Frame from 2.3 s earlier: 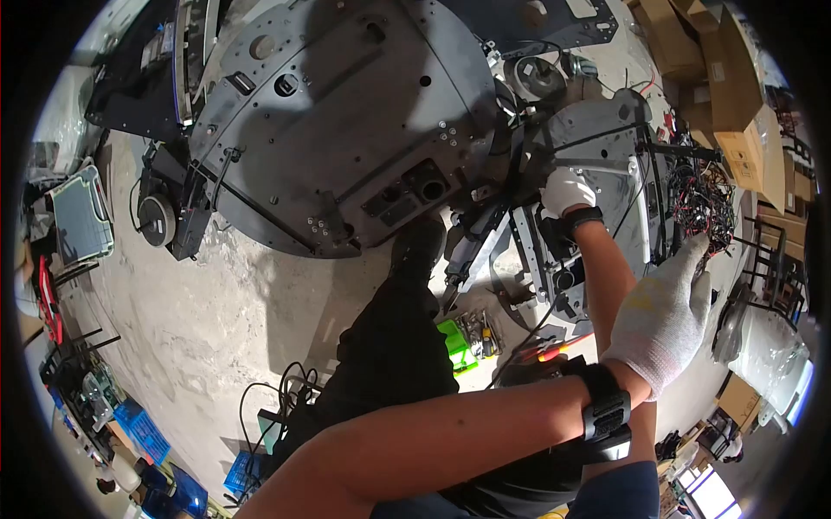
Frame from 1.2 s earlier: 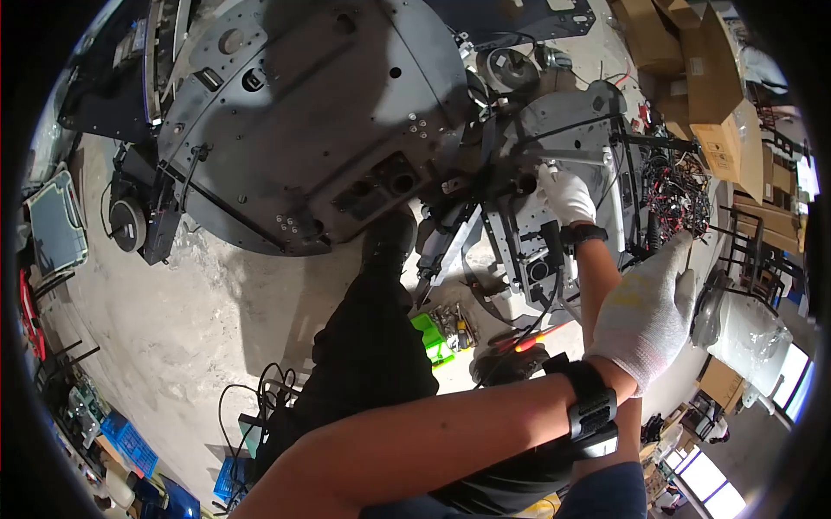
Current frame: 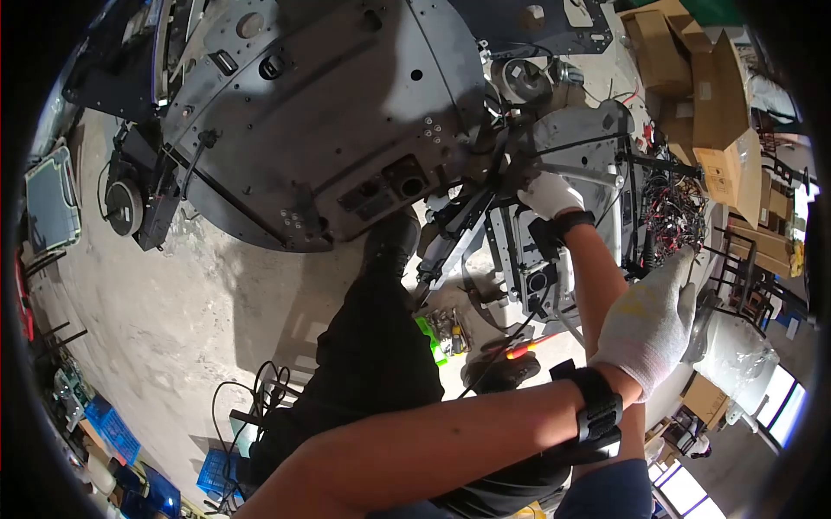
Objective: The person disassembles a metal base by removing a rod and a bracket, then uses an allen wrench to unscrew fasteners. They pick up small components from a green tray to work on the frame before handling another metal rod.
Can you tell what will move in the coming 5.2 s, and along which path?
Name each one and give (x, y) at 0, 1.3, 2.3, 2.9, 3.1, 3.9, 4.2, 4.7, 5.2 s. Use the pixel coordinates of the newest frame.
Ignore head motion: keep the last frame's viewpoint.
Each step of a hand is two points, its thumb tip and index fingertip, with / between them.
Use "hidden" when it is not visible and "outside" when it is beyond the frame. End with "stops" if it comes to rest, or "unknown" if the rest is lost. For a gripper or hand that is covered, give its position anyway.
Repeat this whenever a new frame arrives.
long copper-colored allen wrench: (691, 269) (648, 377) (519, 182) (523, 185) (526, 181) (524, 180) (522, 182) (523, 184) (517, 180)
left hand: (686, 288)/(683, 252) (638, 380)/(651, 349) (510, 168)/(508, 164) (519, 167)/(518, 164) (524, 167)/(522, 166) (531, 160)/(531, 153) (527, 159)/(527, 155) (531, 161)/(527, 161) (525, 169)/(521, 168)
right hand: (526, 192)/(536, 197) (678, 390)/(648, 374) (599, 378)/(575, 378) (599, 379)/(575, 377) (598, 382)/(574, 381) (603, 396)/(578, 392) stops

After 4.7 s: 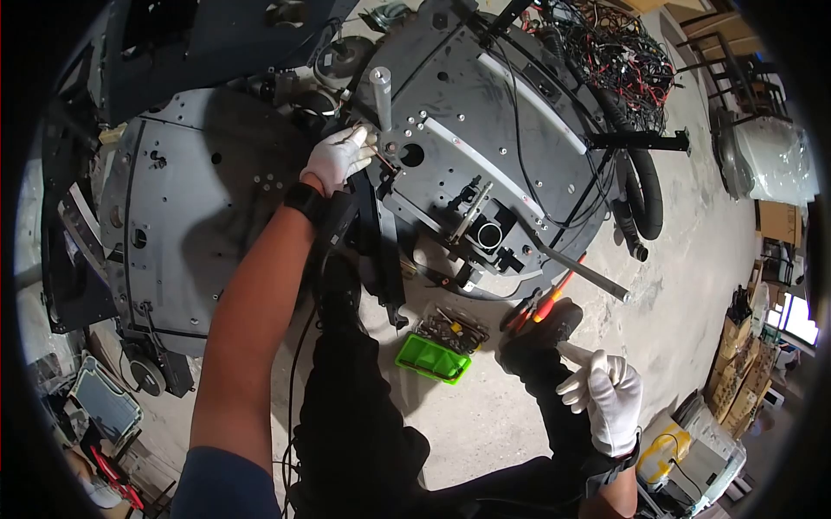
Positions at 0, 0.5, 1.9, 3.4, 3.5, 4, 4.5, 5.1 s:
left hand: (362, 131)/(368, 131) (371, 140)/(373, 142) (369, 147)/(375, 140) (370, 147)/(374, 148) (371, 146)/(374, 148) (368, 148)/(375, 145) (371, 146)/(375, 151) (363, 145)/(373, 143)
right hand: (601, 354)/(572, 357) (600, 355)/(572, 355) (598, 351)/(570, 354) (620, 263)/(608, 263) (620, 263)/(608, 262) (618, 258)/(607, 257) stops

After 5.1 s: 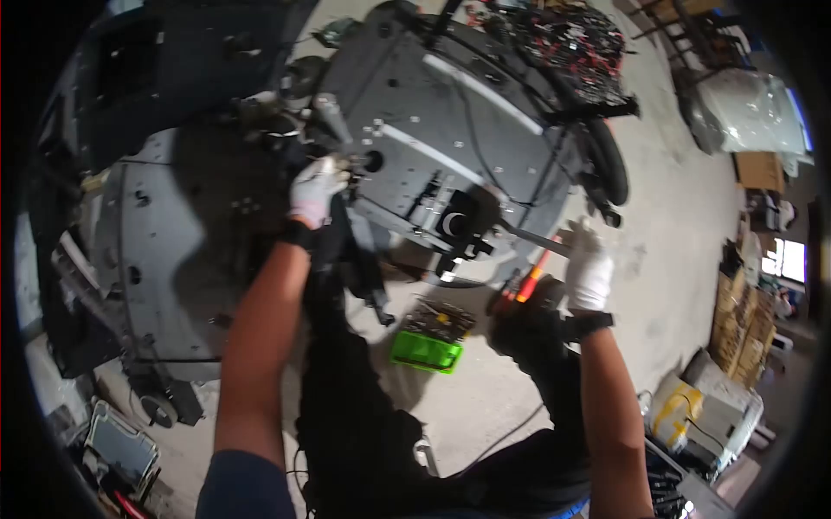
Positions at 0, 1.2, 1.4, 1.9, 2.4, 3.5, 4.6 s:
left hand: (326, 159)/(335, 156) (328, 156)/(333, 156) (326, 157)/(332, 150) (329, 155)/(332, 152) (331, 155)/(331, 158) (304, 149)/(319, 150) (302, 152)/(312, 148)

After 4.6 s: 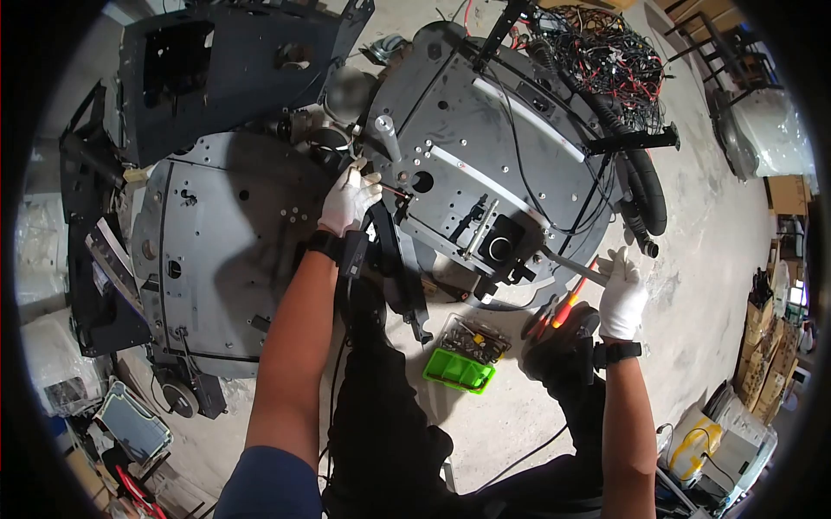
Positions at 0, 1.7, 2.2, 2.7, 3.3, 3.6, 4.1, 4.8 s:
long copper-colored allen wrench: (387, 188) (386, 185) (383, 189) (358, 191) hidden outside (466, 341) (445, 287)
left hand: (354, 167)/(363, 164) (363, 165)/(366, 154) (355, 161)/(365, 175) (324, 161)/(339, 170) unknown
right hand: (620, 256)/(613, 257) (621, 254)/(613, 257) (621, 255)/(613, 256) (622, 256)/(611, 259) (634, 285)/(634, 285) (567, 311)/(566, 314) (446, 235)/(458, 243) (382, 198)/(407, 194)

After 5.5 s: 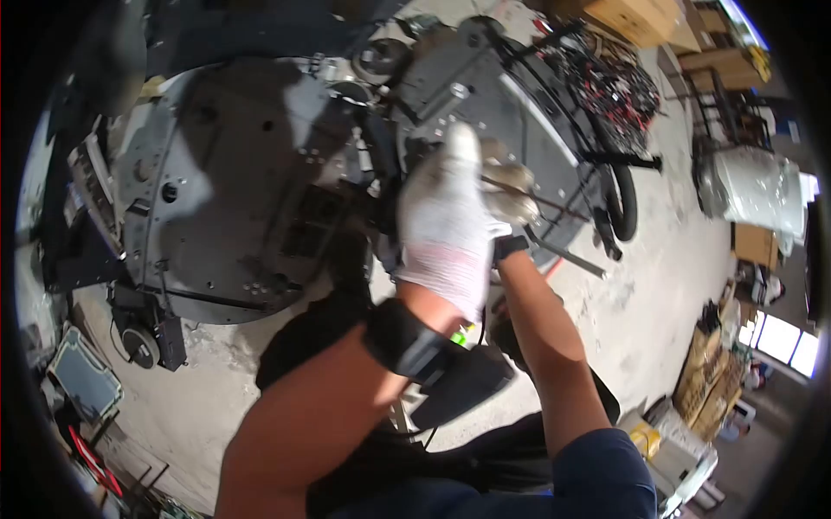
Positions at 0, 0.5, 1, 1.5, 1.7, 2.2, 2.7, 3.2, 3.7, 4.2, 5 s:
long copper-colored allen wrench: (522, 193) (516, 186) (544, 195) (515, 179) (503, 185) (531, 252) (490, 194) (341, 113) (392, 141) (398, 142) (408, 142)
left hand: (459, 127)/(497, 155) (479, 146)/(492, 150) (542, 198)/(526, 167) (491, 146)/(499, 147) (482, 130)/(497, 150) (533, 192)/(530, 197) (446, 134)/(451, 111) (297, 56)/(319, 42) (379, 121)/(381, 118) unknown
right hand: (456, 181)/(459, 193) (461, 317)/(454, 326) (460, 322)/(451, 325) (506, 315)/(489, 325) (522, 297)/(504, 301) (565, 276)/(541, 295) (585, 293)/(552, 304) (493, 235)/(483, 244) (466, 244)/(458, 250) (467, 256)/(458, 267) (465, 259)/(455, 267)

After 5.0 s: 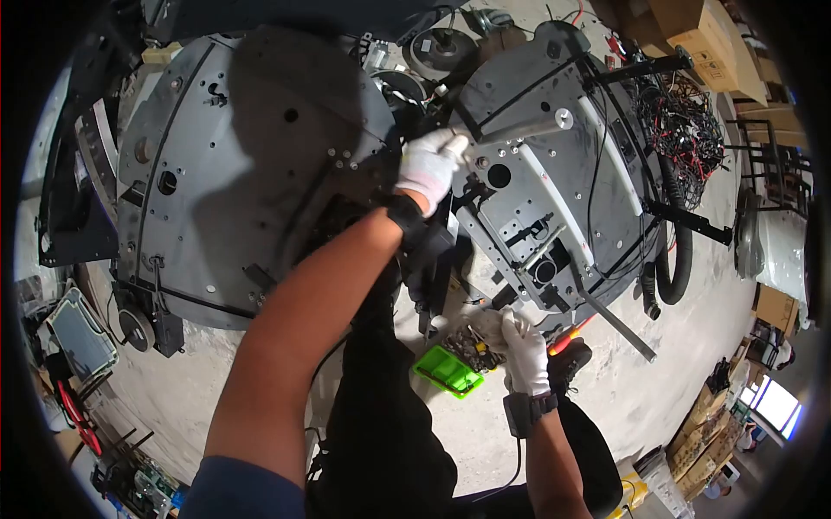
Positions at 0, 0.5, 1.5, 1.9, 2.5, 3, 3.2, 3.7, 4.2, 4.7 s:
long copper-colored allen wrench: (466, 162) (471, 187) (470, 183) hidden hidden hidden hidden hidden (483, 190) hidden
left hand: (463, 144)/(467, 141) (467, 191)/(459, 197) (462, 188)/(463, 179) (460, 189)/(459, 182) (468, 194)/(464, 184) (477, 180)/(454, 189) (471, 176)/(446, 186) (475, 179)/(456, 198) (466, 206)/(473, 187) (457, 211)/(464, 200)
right hand: (510, 316)/(496, 323) (515, 319)/(501, 330) (516, 324)/(501, 329) (516, 325)/(502, 331) (674, 344)/(672, 342) (655, 337)/(648, 343) (652, 336)/(645, 342) (652, 336)/(646, 339) (651, 334)/(645, 341) (649, 330)/(644, 342)

